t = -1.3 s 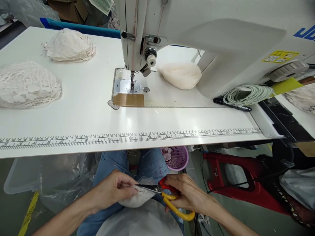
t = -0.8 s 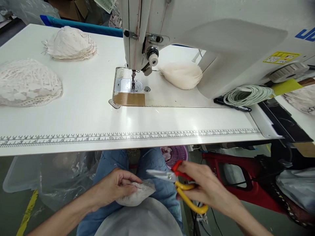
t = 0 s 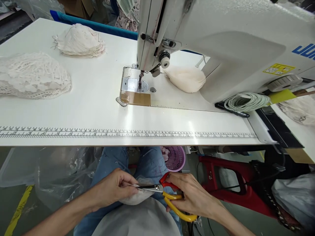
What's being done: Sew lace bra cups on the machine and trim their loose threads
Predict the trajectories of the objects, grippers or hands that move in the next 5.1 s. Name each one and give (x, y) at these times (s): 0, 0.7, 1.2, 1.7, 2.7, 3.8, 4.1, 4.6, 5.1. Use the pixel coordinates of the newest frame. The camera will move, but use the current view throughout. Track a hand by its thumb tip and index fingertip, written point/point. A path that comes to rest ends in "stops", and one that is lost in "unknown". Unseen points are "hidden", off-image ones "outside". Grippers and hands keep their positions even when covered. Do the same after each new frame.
scissors with red and yellow handles: (166, 191) (164, 189) (203, 131) (202, 120) stops
white lace bra cup: (138, 194) (140, 190) (139, 191) (138, 185) (138, 188) (136, 187) (135, 187) (138, 184) (134, 188)
left hand: (144, 190)/(140, 199) (148, 187)/(143, 195) (146, 184)/(143, 185) (145, 184)/(142, 190) (136, 182)/(134, 194) (133, 188)/(131, 194) (130, 188)/(131, 194) (132, 190)/(134, 189) (133, 190)/(132, 193)
right hand: (164, 206)/(165, 186) (163, 197)/(170, 192) (207, 140)/(207, 136) (151, 192)/(152, 171) (144, 185)/(148, 185) (145, 179)/(143, 180) (145, 178)/(143, 179) (139, 181)/(139, 180) (140, 190)/(140, 185)

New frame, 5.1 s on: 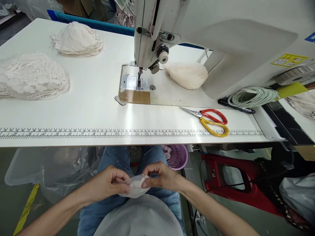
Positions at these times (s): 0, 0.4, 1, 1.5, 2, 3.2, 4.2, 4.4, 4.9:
white lace bra cup: (135, 187) (136, 186) (136, 187) (136, 184) (126, 189) (98, 195) (141, 180) (145, 182) (153, 176)
left hand: (134, 189)/(133, 192) (136, 186)/(133, 192) (138, 185)/(134, 192) (135, 180)/(136, 187) (128, 185)/(122, 187) (89, 184)/(90, 161) (146, 169)/(149, 175) (153, 172)/(150, 177) (162, 167)/(155, 176)
right hand: (141, 189)/(141, 184) (142, 191)/(142, 185) (143, 184)/(142, 184) (144, 173)/(142, 176) (136, 172)/(137, 172) (105, 174)/(110, 172) (151, 176)/(147, 172) (151, 171)/(147, 173) (165, 171)/(164, 177)

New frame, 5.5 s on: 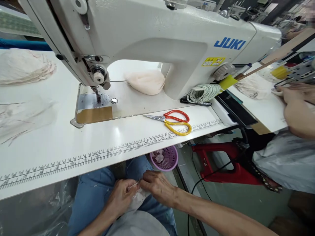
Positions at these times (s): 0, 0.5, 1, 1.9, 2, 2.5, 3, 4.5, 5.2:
white lace bra cup: (138, 196) (134, 194) (134, 200) (143, 195) (138, 193) (134, 190) (126, 184) (134, 178) (131, 197)
left hand: (141, 184)/(134, 196) (141, 184)/(137, 193) (140, 189)/(134, 197) (145, 187)/(141, 196) (141, 186)/(138, 195) (134, 183)/(132, 188) (127, 193)/(133, 194) (126, 189)/(133, 194) (133, 185)/(132, 194)
right hand: (145, 186)/(145, 189) (142, 187)/(141, 183) (143, 193)/(143, 200) (152, 187)/(146, 179) (145, 191)/(143, 189) (141, 183)/(142, 184) (137, 185)/(134, 186) (160, 164)/(159, 165) (140, 187)/(140, 190)

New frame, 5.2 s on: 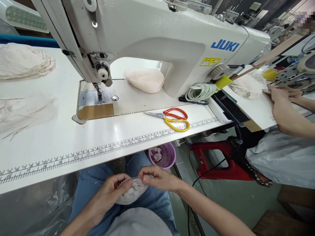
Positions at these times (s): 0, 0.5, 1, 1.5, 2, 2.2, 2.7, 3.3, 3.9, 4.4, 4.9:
white lace bra cup: (132, 190) (135, 191) (134, 186) (131, 186) (135, 182) (135, 183) (130, 197) (133, 198) (120, 226) (119, 183) (83, 145)
left hand: (134, 178)/(133, 188) (135, 184)/(133, 192) (137, 188)/(137, 186) (137, 181)/(137, 182) (139, 184)/(141, 184) (138, 184)/(137, 181) (130, 192)/(132, 183) (131, 194)/(131, 201) (127, 230)/(122, 228) (120, 178)/(115, 176) (98, 130)/(95, 130)
right hand: (142, 179)/(141, 184) (140, 183)/(141, 185) (142, 183)/(140, 176) (141, 182)/(140, 180) (162, 163)/(153, 160) (143, 197)/(132, 176) (139, 206)/(142, 195) (139, 203)/(137, 196) outside/(136, 216) (119, 173)/(116, 170) (109, 130)/(96, 140)

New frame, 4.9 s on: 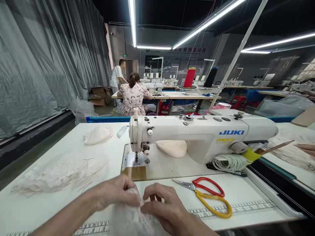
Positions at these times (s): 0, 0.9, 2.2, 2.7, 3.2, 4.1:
white lace bra cup: (133, 216) (132, 166) (132, 158) (131, 156) (133, 162) outside
left hand: (143, 202)/(139, 201) (130, 163)/(137, 164) unknown
right hand: (151, 205)/(143, 213) (142, 173)/(138, 170) (143, 174)/(140, 169) (143, 173)/(140, 168) (143, 173)/(140, 170) outside

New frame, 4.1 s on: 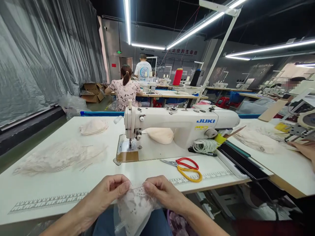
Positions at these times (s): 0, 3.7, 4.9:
white lace bra cup: (135, 208) outside outside
left hand: (134, 182)/(130, 192) (160, 226)/(161, 232) outside
right hand: (145, 184)/(155, 195) (159, 230)/(160, 229) (139, 235)/outside

